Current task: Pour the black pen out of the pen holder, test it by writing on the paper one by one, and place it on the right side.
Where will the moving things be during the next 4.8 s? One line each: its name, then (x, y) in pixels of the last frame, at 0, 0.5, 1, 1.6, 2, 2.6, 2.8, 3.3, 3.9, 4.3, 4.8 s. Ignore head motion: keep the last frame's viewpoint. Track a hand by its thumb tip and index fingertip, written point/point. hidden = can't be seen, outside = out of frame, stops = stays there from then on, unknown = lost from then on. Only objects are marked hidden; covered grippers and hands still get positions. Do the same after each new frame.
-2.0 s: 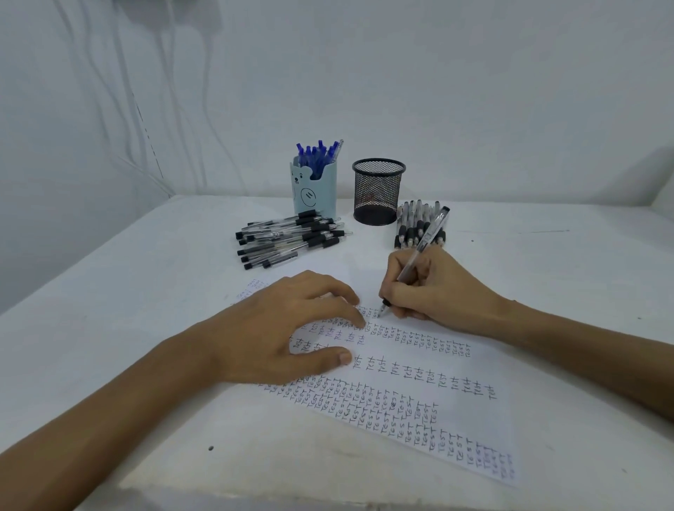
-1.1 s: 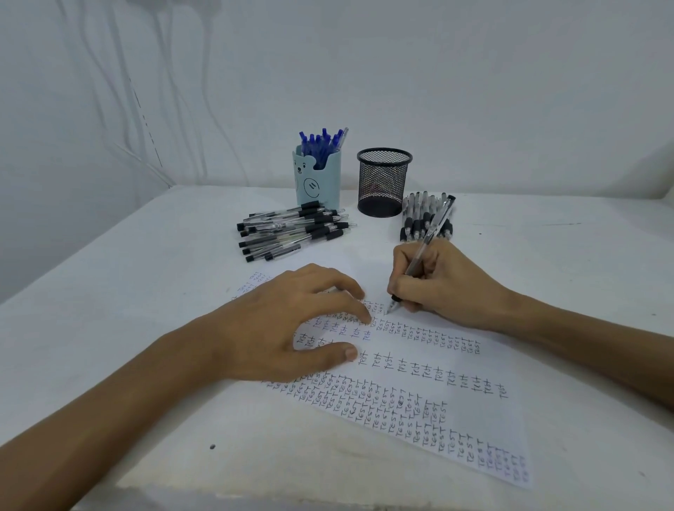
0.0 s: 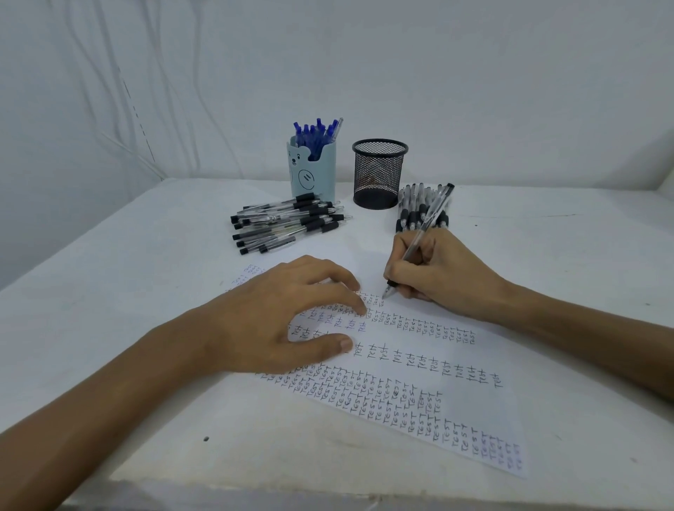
clear pen with black grip: (419, 239) (439, 221) (424, 235) (448, 186) hidden hidden hidden hidden hidden hidden hidden
clear pen with black grip: hidden hidden hidden hidden hidden hidden hidden hidden (333, 204) (383, 204) (423, 226)
left hand: (350, 337)/(364, 308) (349, 336)/(362, 307) (321, 290)/(323, 282) (323, 291)/(325, 282) (322, 291)/(324, 282) (304, 275)/(304, 270) (299, 275)/(299, 271) (299, 276)/(299, 272) (303, 276)/(304, 274) (346, 333)/(359, 296) (351, 348)/(367, 304)
right hand: (388, 270)/(397, 280) (402, 238)/(410, 251) (406, 213)/(402, 223) (424, 170)/(449, 203) (412, 168)/(445, 192) (360, 191)/(366, 197) (317, 213)/(310, 204) (285, 199)/(283, 196) (310, 213)/(344, 196) (358, 186)/(379, 210) (389, 265)/(386, 269)

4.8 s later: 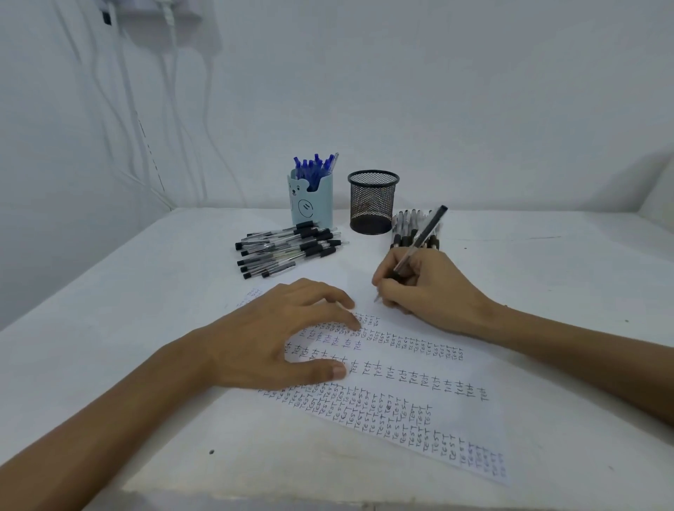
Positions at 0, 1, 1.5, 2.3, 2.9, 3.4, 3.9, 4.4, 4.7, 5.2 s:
clear pen with black grip: (412, 251) (413, 268) (411, 264) (412, 263) (421, 253) (410, 260) (427, 231) (415, 217) hidden hidden
left hand: (346, 365)/(362, 324) (345, 365)/(362, 323) (344, 364)/(361, 323) (344, 366)/(363, 323) (343, 364)/(360, 323) (315, 316)/(335, 307) (317, 317)/(336, 306) (316, 317)/(337, 305) (317, 316)/(338, 306) (297, 298)/(305, 293)
right hand: (382, 287)/(379, 291) (383, 302)/(390, 308) (383, 299)/(391, 305) (386, 297)/(394, 303) (389, 277)/(401, 290) (409, 229)/(395, 259) (412, 205)/(418, 239) (409, 203)/(428, 208) (402, 204)/(421, 201) (329, 248)/(322, 244)

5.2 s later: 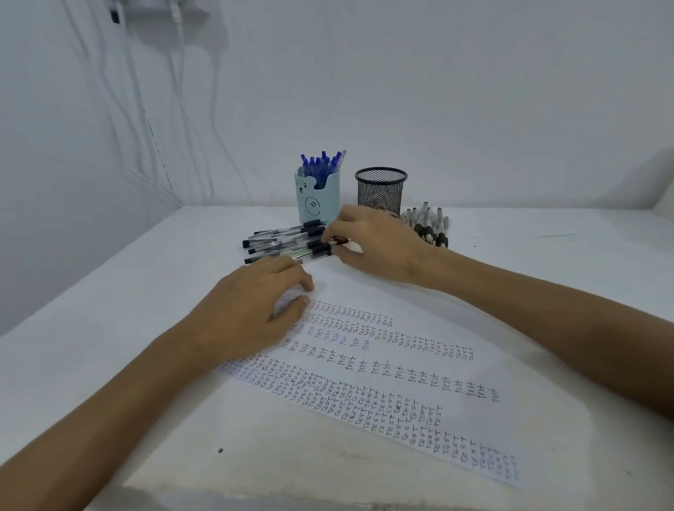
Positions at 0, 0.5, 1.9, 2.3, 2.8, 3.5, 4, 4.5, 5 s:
clear pen with black grip: hidden (308, 261) (412, 231) (434, 263) stops
left hand: (305, 296)/(312, 291) (300, 296)/(310, 296) (357, 364)/(370, 321) (357, 372)/(378, 318) stops
right hand: (337, 246)/(329, 242) (317, 257)/(313, 250) (397, 204)/(374, 247) (401, 286)/(403, 293) (400, 300)/(408, 306) (402, 299)/(411, 305) (403, 298)/(412, 304) (402, 293)/(414, 301) (402, 299)/(413, 306)

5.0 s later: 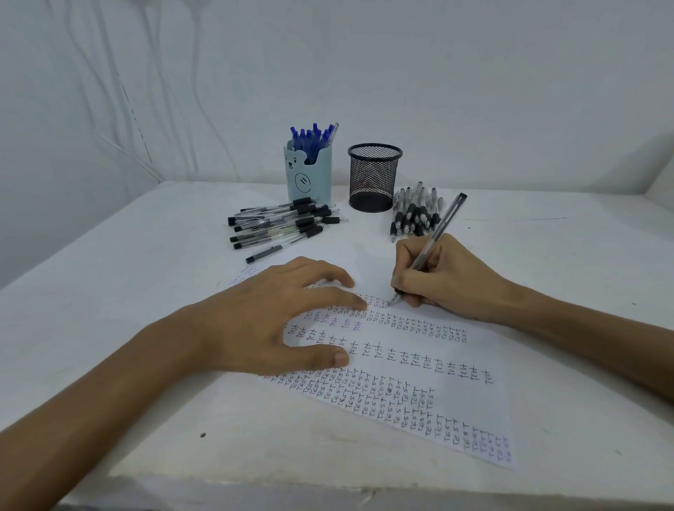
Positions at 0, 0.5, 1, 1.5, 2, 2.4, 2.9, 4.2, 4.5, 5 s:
clear pen with black grip: (430, 248) (430, 243) (428, 242) (432, 226) (431, 208) (420, 175) hidden hidden hidden hidden
clear pen with black grip: hidden hidden hidden hidden hidden hidden hidden hidden (382, 205) (388, 231)
white paper with handwriting: (375, 347) (375, 347) (375, 347) (375, 347) (375, 347) (375, 347) (375, 347) (335, 324) stops
left hand: (346, 354)/(368, 301) (345, 353)/(367, 298) (345, 354)/(367, 300) (334, 312)/(341, 279) (327, 307)/(335, 282) (327, 308)/(335, 281) (328, 308)/(336, 280) (315, 305)/(310, 282) (331, 322)/(334, 274) (333, 329)/(337, 275)
right hand: (395, 279)/(406, 287) (397, 273)/(407, 282) (394, 273)/(406, 281) (401, 226)/(400, 239) (421, 178)/(409, 200) (419, 158)/(416, 182) (401, 183)/(425, 171) (334, 160)/(367, 204) (377, 170)/(349, 211) (357, 256)/(362, 261)

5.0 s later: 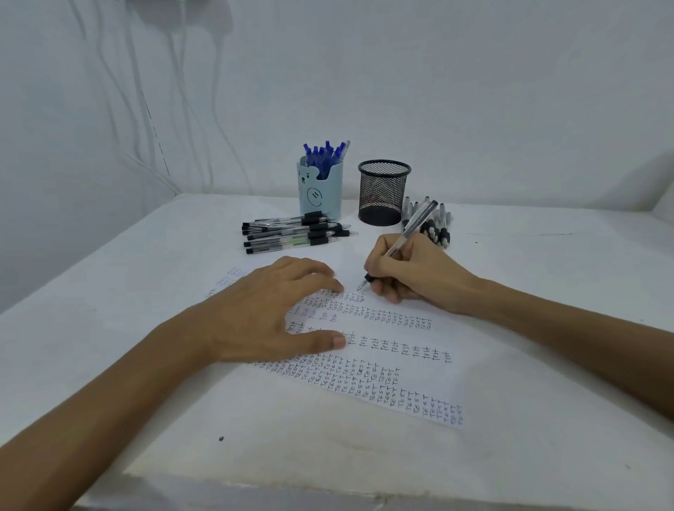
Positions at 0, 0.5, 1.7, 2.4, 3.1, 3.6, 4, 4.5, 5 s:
clear pen with black grip: (398, 244) (403, 248) (401, 247) (414, 231) (428, 199) (415, 208) hidden hidden hidden
left hand: (345, 339)/(348, 287) (343, 337)/(355, 295) (343, 339)/(355, 295) (342, 339)/(354, 295) (342, 337)/(354, 295) (342, 337)/(354, 295) (338, 327)/(349, 291) (331, 308)/(336, 287) (330, 309)/(335, 285)
right hand: (368, 268)/(372, 273) (373, 281)/(379, 286) (374, 278)/(378, 284) (378, 250)/(386, 265) (422, 177)/(411, 201) (408, 191)/(425, 192) (401, 194)/(409, 194) (310, 224)/(305, 218) (331, 214)/(337, 218)

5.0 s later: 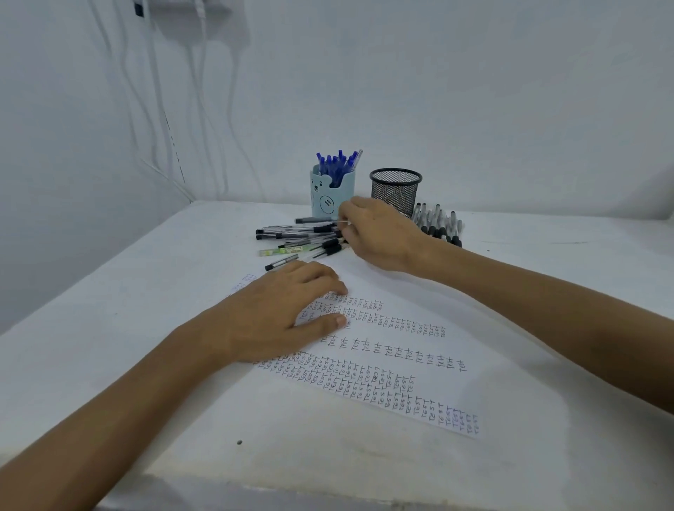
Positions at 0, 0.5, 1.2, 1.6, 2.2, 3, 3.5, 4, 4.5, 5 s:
clear pen with black grip: (329, 220) (375, 212) (415, 251) (413, 254) (413, 253) (414, 251) (427, 238) (418, 246) (447, 218) hidden
left hand: (344, 315)/(348, 292) (345, 316)/(349, 294) (358, 339)/(371, 303) (357, 339)/(372, 303) (358, 337)/(371, 302) stops
right hand: (344, 222)/(350, 226) (353, 213)/(388, 243) (389, 276)/(393, 283) (386, 283)/(395, 290) (386, 282)/(398, 288) (388, 279)/(397, 287) (396, 253)/(402, 264) (418, 221)/(398, 246) (428, 194)/(451, 220) (423, 195)/(444, 209)

